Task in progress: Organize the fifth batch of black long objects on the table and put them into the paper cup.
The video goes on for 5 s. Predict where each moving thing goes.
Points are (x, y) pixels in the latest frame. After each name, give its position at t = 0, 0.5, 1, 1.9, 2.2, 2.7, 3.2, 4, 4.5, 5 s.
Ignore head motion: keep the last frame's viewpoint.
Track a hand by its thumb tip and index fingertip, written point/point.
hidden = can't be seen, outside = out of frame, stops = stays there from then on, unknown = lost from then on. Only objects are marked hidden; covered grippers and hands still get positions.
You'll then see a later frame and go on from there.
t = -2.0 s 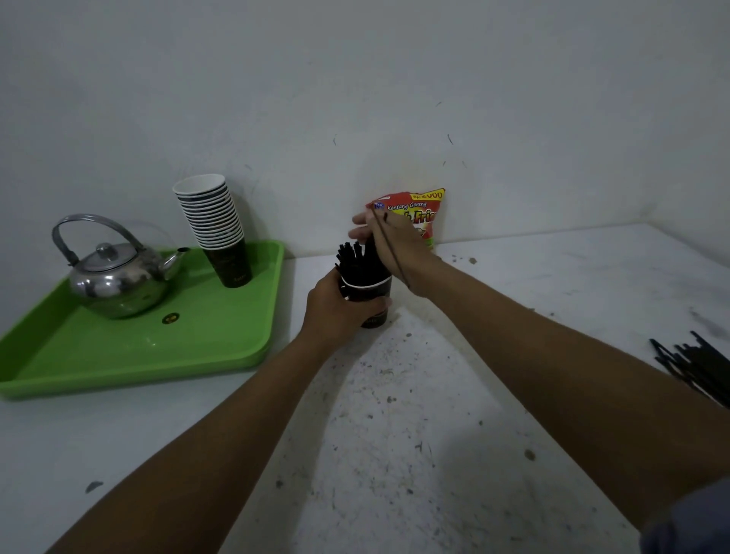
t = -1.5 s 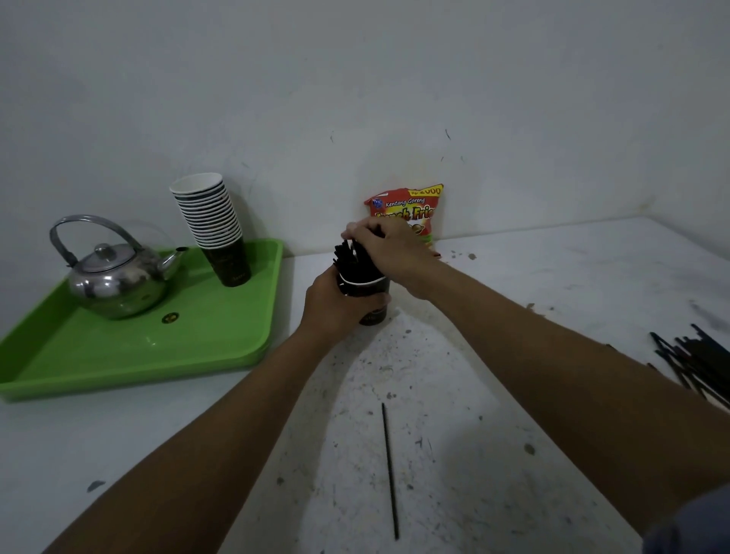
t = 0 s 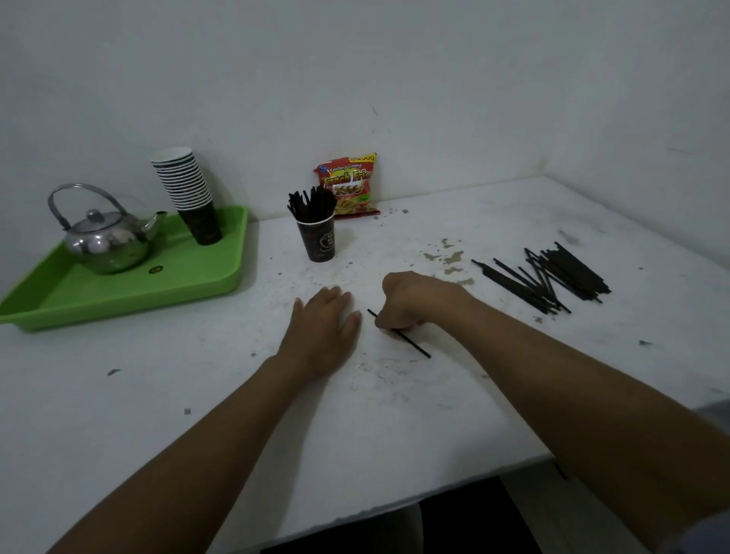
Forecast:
bunch of black stirrer straws: (522, 286) (522, 286) (523, 274) (530, 284) (518, 269) (513, 211) (482, 228) (429, 232) (335, 169) (316, 190)
left hand: (357, 309)/(349, 290) (481, 288)/(469, 271) (490, 285)/(475, 267) (495, 288)/(476, 264) (493, 289)/(475, 266) (448, 262)/(468, 274) (438, 271)/(472, 285) (385, 262)/(400, 276) (326, 238)/(285, 211) (329, 234)/(309, 212)
right hand: (378, 319)/(392, 302) (519, 275)/(514, 280) (509, 285)/(541, 281) (523, 280)/(525, 280) (530, 279)/(526, 280) (504, 214)/(485, 209) (457, 191)/(459, 218) (417, 188)/(426, 220) (340, 119)/(326, 154) (298, 165)/(300, 183)

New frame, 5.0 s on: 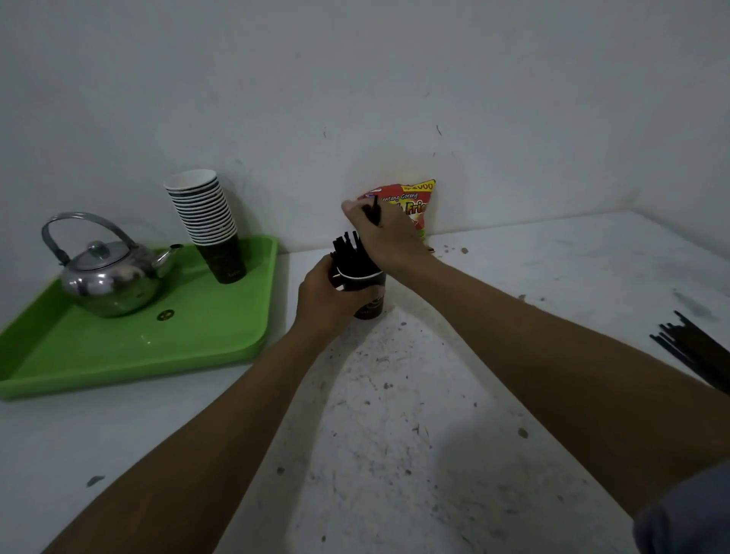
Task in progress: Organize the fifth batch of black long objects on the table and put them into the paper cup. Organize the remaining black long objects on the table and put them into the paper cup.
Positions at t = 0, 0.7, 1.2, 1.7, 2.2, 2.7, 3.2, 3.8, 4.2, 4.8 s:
bunch of black stirrer straws: (370, 236) (356, 256) hidden hidden hidden hidden hidden hidden hidden hidden
bunch of black stirrer straws: (699, 350) (699, 350) (699, 350) (709, 349) (703, 351) (727, 382) (719, 375) (700, 359) (672, 371) (672, 318)
left hand: (379, 288)/(354, 256) (380, 288)/(349, 253) (479, 263)/(439, 217) (655, 350)/(615, 298) (653, 375)/(608, 327) (654, 379)/(609, 329) (654, 378)/(607, 330) (631, 372)/(604, 333) (624, 381)/(593, 339) (577, 347)/(582, 360)
right hand: (347, 201)/(346, 223) (347, 228)/(354, 209) (510, 239)/(510, 213) (691, 353)/(728, 322) (713, 370)/outside outside (727, 373)/(726, 376) (679, 393)/(691, 388) (687, 397)/(711, 393) (631, 306)/(651, 318)

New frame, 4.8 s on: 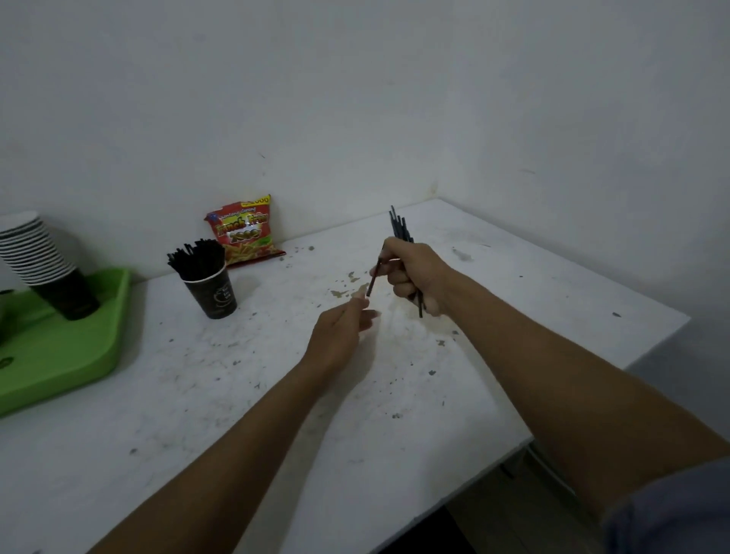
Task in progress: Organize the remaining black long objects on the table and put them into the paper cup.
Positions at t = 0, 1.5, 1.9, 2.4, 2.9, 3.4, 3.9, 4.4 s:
bunch of black stirrer straws: (408, 259) (296, 273) (215, 234) (173, 221) (176, 221) (189, 241) (180, 264) hidden
left hand: (355, 292)/(372, 303) (277, 313)/(311, 325) (211, 299)/(177, 297) (221, 290)/(200, 269) (221, 291)/(203, 271) (220, 291)/(201, 271) (221, 290)/(200, 274) (199, 286)/(172, 259)
right hand: (382, 256)/(389, 261) (281, 234)/(295, 262) (226, 184)/(220, 220) (181, 176)/(167, 215) (182, 175)/(187, 211) (174, 231)/(192, 252) (171, 244)/(178, 249) (209, 237)/(203, 219)

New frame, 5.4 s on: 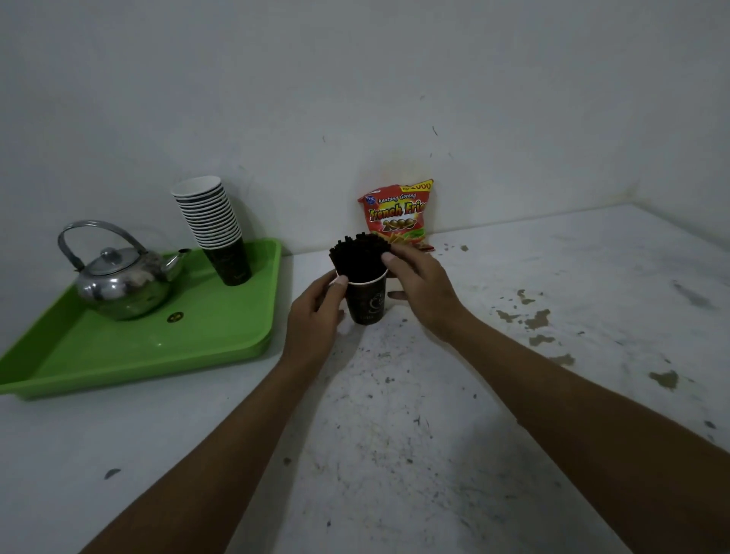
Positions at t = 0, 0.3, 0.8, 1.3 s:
dark paper cup: (365, 299) (364, 297) (326, 243) (326, 242)
left hand: (344, 279)/(344, 267) (345, 285)/(354, 264) (309, 231)/(323, 222) (310, 232)/(307, 225)
right hand: (387, 255)/(381, 245) (358, 299)/(370, 258) (321, 242)/(334, 216) (321, 241)/(331, 214)

